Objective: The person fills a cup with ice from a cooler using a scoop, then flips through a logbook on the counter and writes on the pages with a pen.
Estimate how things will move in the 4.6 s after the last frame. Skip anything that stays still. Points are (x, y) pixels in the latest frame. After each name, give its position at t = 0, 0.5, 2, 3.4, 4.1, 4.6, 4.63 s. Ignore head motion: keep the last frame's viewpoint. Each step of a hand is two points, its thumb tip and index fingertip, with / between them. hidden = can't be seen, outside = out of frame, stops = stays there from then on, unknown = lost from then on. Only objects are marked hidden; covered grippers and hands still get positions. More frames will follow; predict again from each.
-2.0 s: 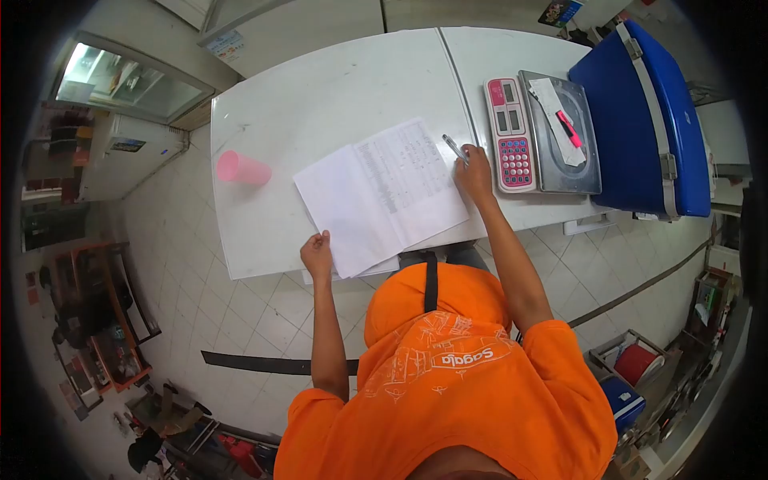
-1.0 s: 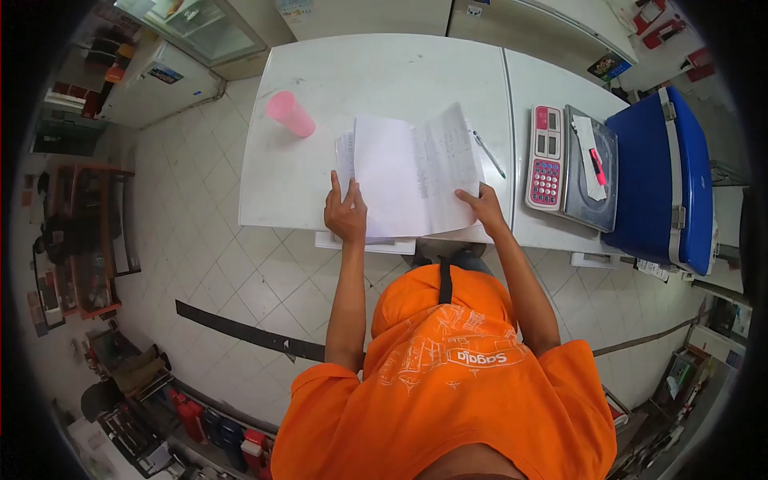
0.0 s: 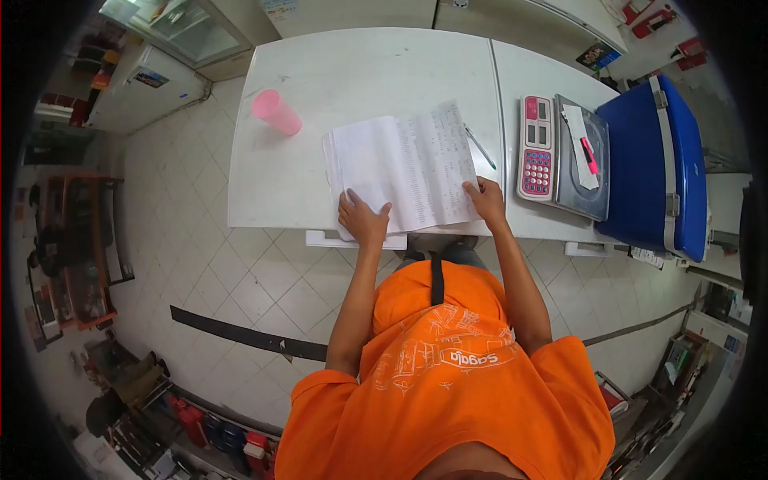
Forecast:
white paper logbook: (406, 172) (405, 171) (403, 173) (419, 165) (407, 156) (402, 152) (402, 152)
left hand: (385, 206)/(347, 191) (393, 188)/(395, 186) (380, 126)/(388, 111) (449, 103)/(441, 109) (437, 111)/(430, 107) (434, 110)/(426, 99) (434, 110)/(426, 97)
right hand: (466, 185)/(467, 184) (466, 182)/(467, 179) (474, 184)/(471, 180) (473, 187)/(467, 189) (438, 165)/(454, 149) (419, 137)/(423, 137) (419, 137)/(423, 137)

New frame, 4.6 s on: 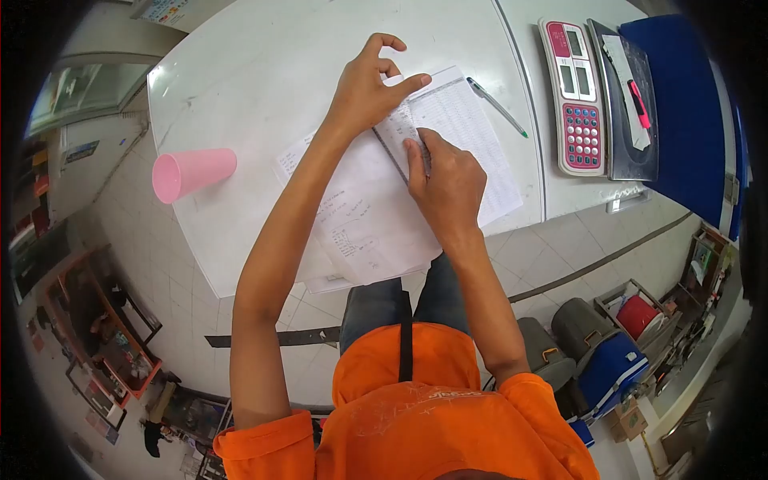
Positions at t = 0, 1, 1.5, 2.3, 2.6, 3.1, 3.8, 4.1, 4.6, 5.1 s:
clear pen with green tip: (497, 107) (497, 107) (497, 107) (497, 107) (497, 107) (497, 107) (497, 107) (497, 107) (509, 131) (445, 136)
left hand: (426, 82)/(403, 61) (398, 112)/(396, 110) (415, 111)/(405, 105) (360, 125)/(354, 123) (361, 110)/(354, 118) (394, 102)/(389, 94) (389, 128)/(382, 103) (392, 142)/(388, 101) (387, 145)/(382, 101) (384, 144)/(381, 102)
right hand: (415, 143)/(421, 139) (423, 141)/(423, 145) (450, 185)/(449, 184) (444, 259)/(446, 253) (447, 262)/(447, 260) (449, 236)/(449, 234) (447, 232)/(450, 230) (489, 187)/(495, 176) (481, 125)/(484, 120) (400, 121)/(410, 120)

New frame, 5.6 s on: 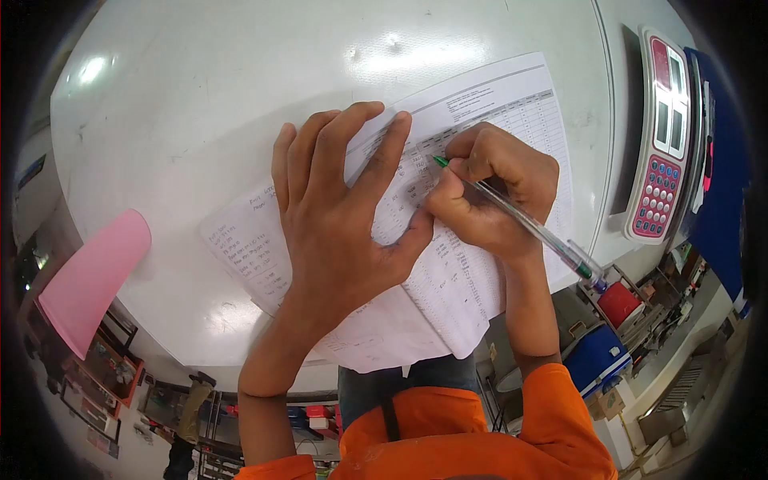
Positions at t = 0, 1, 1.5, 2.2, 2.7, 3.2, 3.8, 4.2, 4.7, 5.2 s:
clear pen with green tip: (518, 216) (510, 223) (512, 221) (506, 230) (510, 231) (510, 235) (508, 236) (509, 235) (509, 236) (517, 228)
right hand: (447, 177)/(468, 181) (443, 174)/(471, 184) (447, 170)/(476, 182) (441, 177)/(473, 193) (446, 177)/(477, 192) (448, 183)/(480, 200) (446, 184)/(478, 198) (448, 184)/(480, 199) (450, 180)/(482, 198) (453, 181)/(478, 191)

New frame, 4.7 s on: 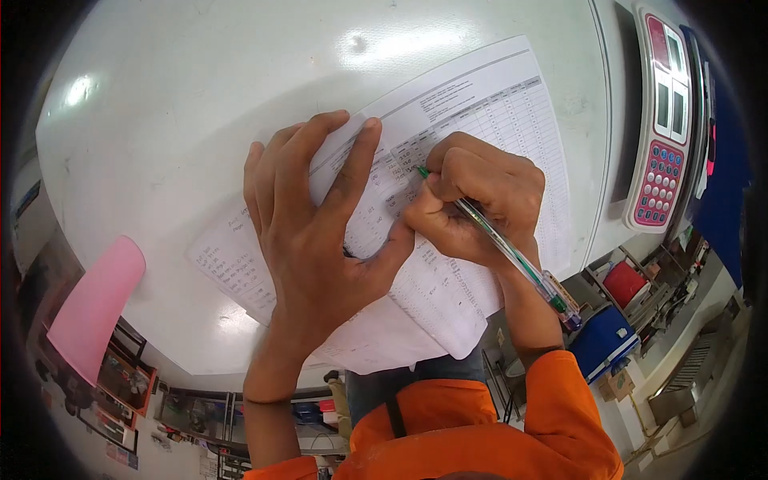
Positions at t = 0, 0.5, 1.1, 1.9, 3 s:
clear pen with green tip: (498, 241) (507, 233) (497, 251) (505, 257) (504, 259)
left hand: (383, 219)/(372, 135) (393, 216)/(379, 133) (393, 212)/(371, 134) (393, 213)/(374, 137) (399, 216)/(378, 137)
right hand: (431, 185)/(464, 204) (433, 187)/(460, 197) (428, 195)/(455, 205) (433, 209)/(468, 225) (440, 205)/(470, 222)

